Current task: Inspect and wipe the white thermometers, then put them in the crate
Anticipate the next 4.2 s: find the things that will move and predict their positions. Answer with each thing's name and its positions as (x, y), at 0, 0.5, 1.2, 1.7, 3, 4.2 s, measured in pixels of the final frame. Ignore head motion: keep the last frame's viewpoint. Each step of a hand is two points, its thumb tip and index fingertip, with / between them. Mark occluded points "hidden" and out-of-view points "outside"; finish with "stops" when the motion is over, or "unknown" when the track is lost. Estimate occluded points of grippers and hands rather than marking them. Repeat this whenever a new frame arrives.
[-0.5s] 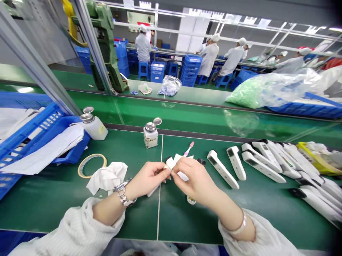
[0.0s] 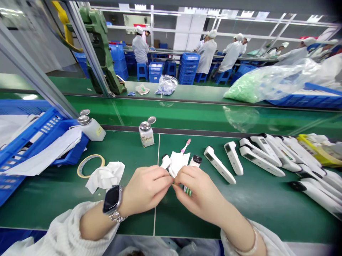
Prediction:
white thermometer: (164, 165) (164, 165) (165, 179) (177, 186) (176, 185) hidden
small piece of masking tape: (174, 181) (179, 198) (183, 191) (178, 194) (178, 191) hidden
left hand: (168, 183)/(173, 184) (173, 195)/(174, 202) (165, 183)/(155, 178) (177, 197)/(165, 191) (175, 198)/(165, 195) (150, 170)/(153, 168)
right hand: (177, 184)/(179, 190) (180, 201)/(180, 206) (186, 190)/(187, 199) (181, 194)/(184, 203) (180, 190)/(185, 199) unknown

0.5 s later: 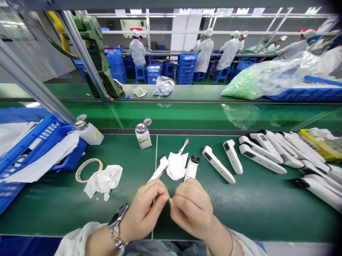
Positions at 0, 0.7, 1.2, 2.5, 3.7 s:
white thermometer: (159, 171) (160, 181) (171, 188) (170, 187) hidden
small piece of masking tape: (170, 200) (177, 192) (172, 196) (173, 192) hidden
left hand: (165, 198)/(166, 205) (161, 185)/(151, 180) (170, 199)/(160, 193) (169, 200)/(159, 197) (146, 172)/(149, 170)
right hand: (173, 203)/(172, 208) (179, 191)/(181, 201) (174, 196)/(178, 205) (174, 192)/(179, 200) unknown

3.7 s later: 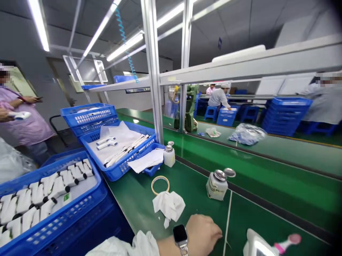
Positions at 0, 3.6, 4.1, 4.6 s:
left hand: (224, 239)/(226, 239) outside unknown

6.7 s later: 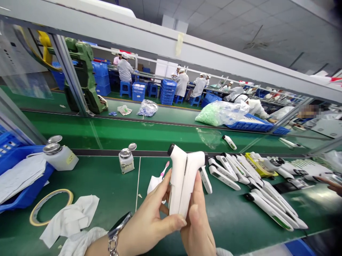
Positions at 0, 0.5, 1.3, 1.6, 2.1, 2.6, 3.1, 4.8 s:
white thermometer: (191, 183) (188, 183) (185, 164) (186, 178) (181, 189) (182, 187) (189, 191) hidden
white thermometer with open battery compartment: (176, 181) (175, 182) (170, 164) (174, 175) (175, 180) (176, 179) (180, 183) hidden
white thermometer with black tip: (230, 142) (230, 142) (230, 142) (230, 142) (230, 142) (230, 142) (230, 142) (188, 151)
white wiping cloth: (154, 185) (154, 185) (163, 180) (206, 153) (194, 167) (197, 165) (204, 171) hidden
left hand: (184, 214)/(174, 170) (182, 215)/(168, 168) (162, 190)/(163, 158) (163, 197)/(170, 164) (164, 204)/(174, 169) (164, 204)/(175, 171) (164, 208)/(180, 176) unknown
right hand: (196, 199)/(194, 174) (187, 195)/(187, 175) (178, 177)/(173, 169) (206, 151)/(204, 147) (190, 168)/(190, 167) (191, 168)/(191, 169) (197, 174)/(201, 174) (189, 161)/(189, 159)

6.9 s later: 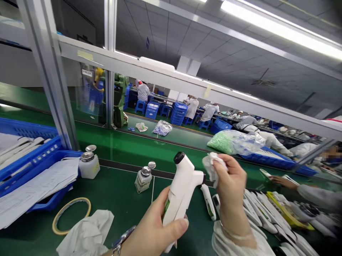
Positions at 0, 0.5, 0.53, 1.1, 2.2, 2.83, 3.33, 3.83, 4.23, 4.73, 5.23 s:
white thermometer: (188, 196) (195, 220) (194, 221) (201, 219) (202, 228) (202, 229) (203, 230) (203, 222) (209, 222) (215, 227) (210, 222)
white thermometer with open battery compartment: (177, 192) (186, 201) (187, 201) (191, 203) (193, 210) (193, 211) (194, 212) (192, 208) (196, 211) (199, 215) (199, 211)
white wiping cloth: (213, 166) (209, 193) (207, 199) (222, 188) (221, 204) (219, 206) (220, 205) (221, 194) (247, 201) (228, 227) (211, 251)
left hand: (188, 217)/(181, 189) (194, 228)/(187, 190) (195, 228)/(188, 191) (198, 232)/(191, 193) (199, 239)/(191, 198) (198, 238)/(192, 198) (200, 239)/(194, 199) (199, 238)/(192, 201) (198, 240)/(192, 202) (202, 244)/(193, 209) (207, 236)/(200, 203)
right hand: (208, 160)/(208, 160) (203, 190)/(204, 188) (202, 191)/(203, 189) (210, 190)/(213, 191) (211, 195)/(215, 198) (211, 194)/(212, 197) (212, 195)/(213, 197) (213, 196)/(214, 198) (236, 190)/(238, 192) (201, 225)/(198, 227) (208, 237)/(198, 212)

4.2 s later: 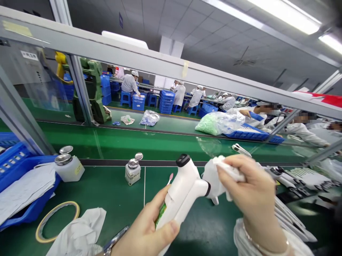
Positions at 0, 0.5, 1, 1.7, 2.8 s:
white thermometer: (189, 201) (194, 205) (192, 200) (191, 204) (184, 179)
white thermometer with open battery compartment: (177, 193) (180, 197) (180, 193) (179, 192) (176, 177)
white wiping cloth: (220, 176) (205, 202) (191, 226) (191, 226) (170, 211)
left hand: (176, 221)/(175, 186) (178, 225)/(176, 192) (185, 215)/(182, 185) (174, 193)/(182, 185) (172, 191)/(173, 178)
right hand: (213, 167)/(215, 168) (187, 203)/(185, 205) (191, 213)/(183, 193) (194, 201)/(181, 192) (177, 206)/(173, 205)

